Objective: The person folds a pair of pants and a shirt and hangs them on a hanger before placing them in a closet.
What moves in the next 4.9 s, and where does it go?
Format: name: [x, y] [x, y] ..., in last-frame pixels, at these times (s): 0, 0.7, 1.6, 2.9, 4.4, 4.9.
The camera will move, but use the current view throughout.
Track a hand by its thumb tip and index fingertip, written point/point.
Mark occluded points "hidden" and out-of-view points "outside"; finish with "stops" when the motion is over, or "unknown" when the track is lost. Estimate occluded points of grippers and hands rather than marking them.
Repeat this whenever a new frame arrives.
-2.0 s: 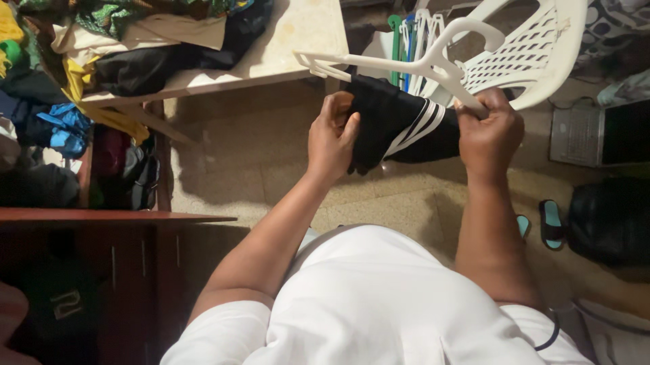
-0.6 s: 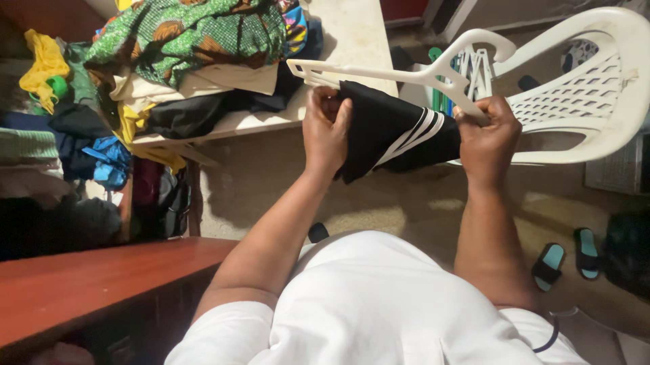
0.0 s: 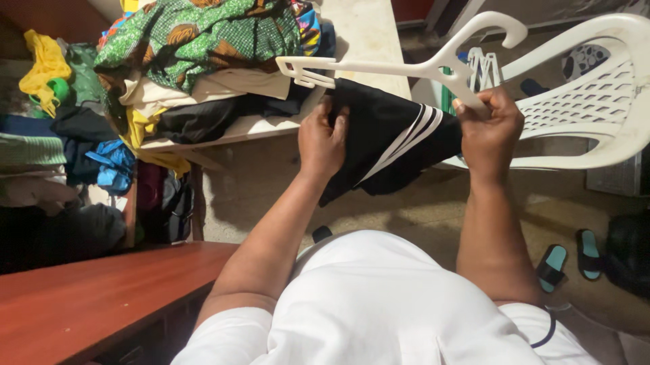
white plastic hanger: [427, 71] [417, 77] [430, 64] [382, 60] [404, 84] [401, 89]
black pants with white stripes: [391, 137] [418, 128] [438, 116] [421, 120] [411, 137] [410, 148]
left hand: [346, 110]/[336, 102] [398, 90]/[385, 72] [408, 85]/[396, 92] [363, 79]/[353, 88] [392, 101]/[380, 99] [391, 117]/[391, 132]
right hand: [456, 104]/[468, 105] [459, 82]/[472, 85] [476, 92]/[480, 79] [441, 108]/[442, 86] [444, 76]/[450, 73] [435, 86]/[442, 55]

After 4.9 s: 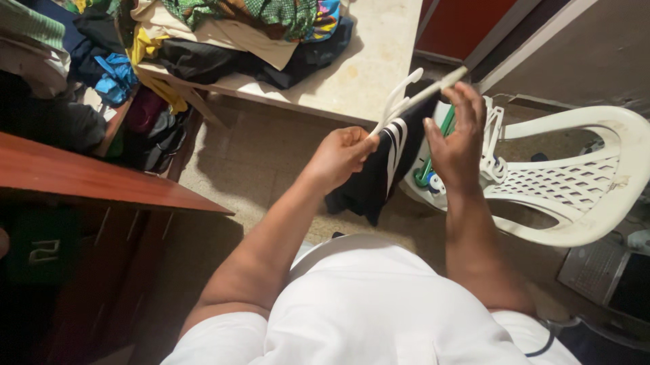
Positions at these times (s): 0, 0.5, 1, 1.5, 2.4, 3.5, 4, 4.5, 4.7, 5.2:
white plastic hanger: [396, 112] [369, 106] [344, 104] [363, 72] [336, 23] outside outside outside outside outside
black pants with white stripes: [384, 172] [340, 129] [333, 153] [346, 136] [304, 101] [222, 71] [163, 11] outside outside outside
left hand: [376, 135]/[373, 150] [373, 124]/[379, 130] [368, 134]/[372, 128] [301, 114]/[278, 97] [243, 65]/[249, 57] [149, 44]/[140, 35] outside outside outside outside
right hand: [427, 121]/[444, 94] [377, 187]/[387, 174] [403, 152]/[409, 149] [429, 130]/[434, 128] [396, 88]/[409, 94] [311, 41]/[323, 45] outside outside outside outside

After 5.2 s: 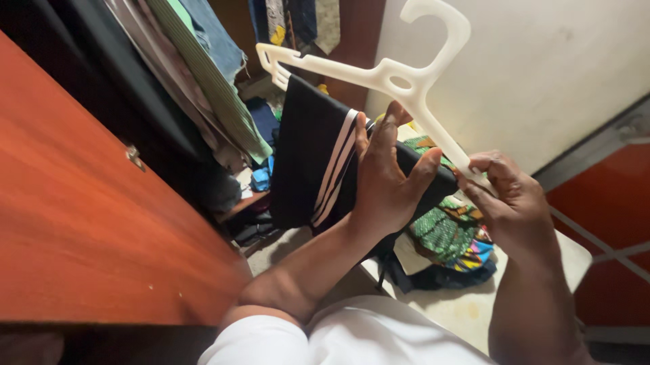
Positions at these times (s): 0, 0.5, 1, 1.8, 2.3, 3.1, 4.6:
white plastic hanger: [394, 89] outside outside outside outside outside outside
black pants with white stripes: [340, 167] [321, 82] outside outside outside outside outside
left hand: [439, 156]/[398, 99] [398, 41]/outside outside outside outside outside outside
right hand: [466, 183]/[465, 168] [435, 113]/[422, 87] [390, 17]/[377, 1] outside outside outside outside

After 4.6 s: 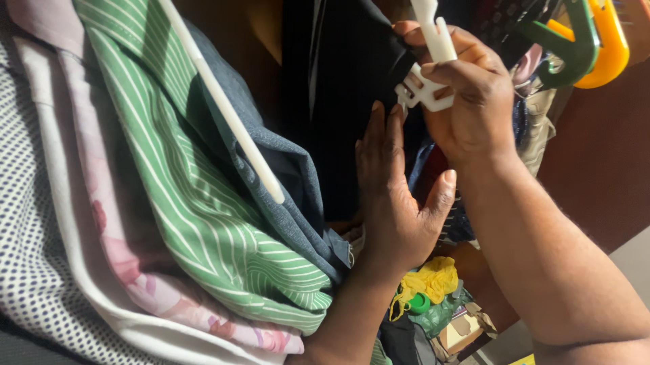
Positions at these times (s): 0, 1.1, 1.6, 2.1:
white plastic hanger: [432, 30] outside [232, 7] [252, 47]
black pants with white stripes: [350, 91] [280, 59] [227, 74] hidden
left hand: [453, 174]/[394, 112] [330, 305]/[249, 172] [260, 240]/[163, 138] [343, 237]/[270, 152]
right hand: [437, 71]/[419, 38] [344, 31]/[324, 6] [250, 63]/[239, 36] [245, 69]/[224, 37]

